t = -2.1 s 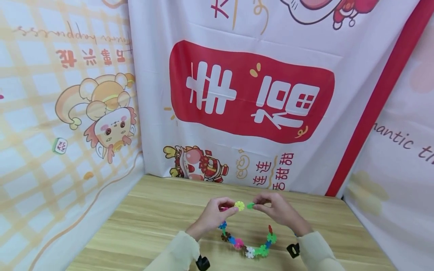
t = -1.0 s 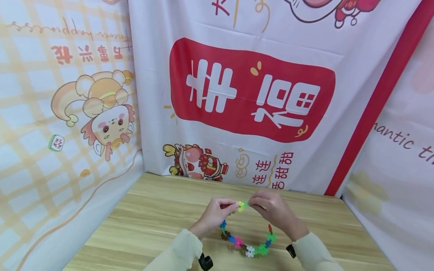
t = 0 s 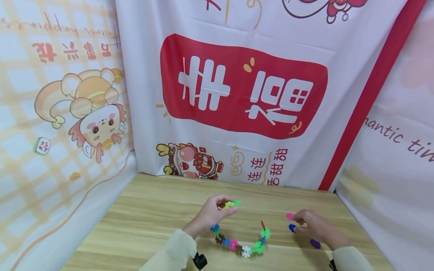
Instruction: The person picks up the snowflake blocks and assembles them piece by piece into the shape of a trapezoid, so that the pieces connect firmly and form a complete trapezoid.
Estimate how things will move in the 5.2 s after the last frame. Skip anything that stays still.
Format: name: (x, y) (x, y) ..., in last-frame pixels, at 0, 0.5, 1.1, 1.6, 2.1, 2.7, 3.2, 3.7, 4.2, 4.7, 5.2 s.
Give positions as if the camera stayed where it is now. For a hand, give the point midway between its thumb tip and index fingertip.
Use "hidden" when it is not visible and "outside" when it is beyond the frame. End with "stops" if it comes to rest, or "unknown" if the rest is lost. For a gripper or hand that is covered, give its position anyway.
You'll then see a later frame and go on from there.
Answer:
multicolored snowflake block chain: (233, 245) (233, 244) (237, 249) (236, 249) (236, 249) (236, 251) (238, 255) stops
dark blue snowflake block: (292, 227) (293, 228) (273, 219) (252, 201) (243, 204) (239, 207) (233, 205) (233, 204) (231, 205) stops
purple snowflake block: (315, 244) (315, 244) (315, 244) (315, 244) (315, 244) (315, 244) (315, 244) (315, 244) (315, 243) (282, 225) (248, 211)
right hand: (289, 225) (288, 229) (270, 215) (251, 200) (242, 201) (237, 204) (267, 206) (306, 234) (309, 244) (281, 224) (248, 213)

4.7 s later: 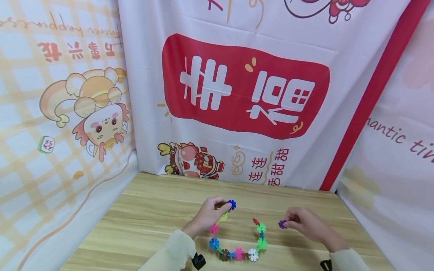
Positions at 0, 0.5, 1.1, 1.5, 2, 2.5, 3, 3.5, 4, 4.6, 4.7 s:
purple snowflake block: (283, 224) (249, 211) (239, 207) (238, 209) (233, 206) (230, 205) (233, 207) (236, 204) stops
pink snowflake block: (291, 217) (291, 217) (291, 217) (291, 217) (291, 217) (290, 217) (286, 219) (260, 200) (249, 201) (242, 203) (241, 202)
right hand: (282, 224) (249, 212) (237, 208) (235, 209) (254, 201) (286, 213) (282, 214) (259, 199) (249, 200) (242, 201) (243, 200)

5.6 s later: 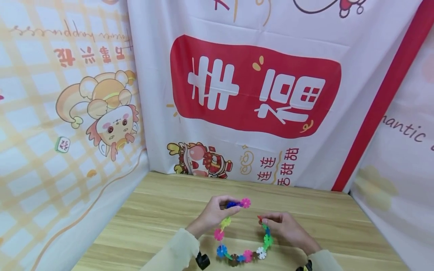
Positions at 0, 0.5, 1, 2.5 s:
multicolored snowflake block chain: (247, 256) (245, 247) stops
right hand: (258, 218) (256, 210) stops

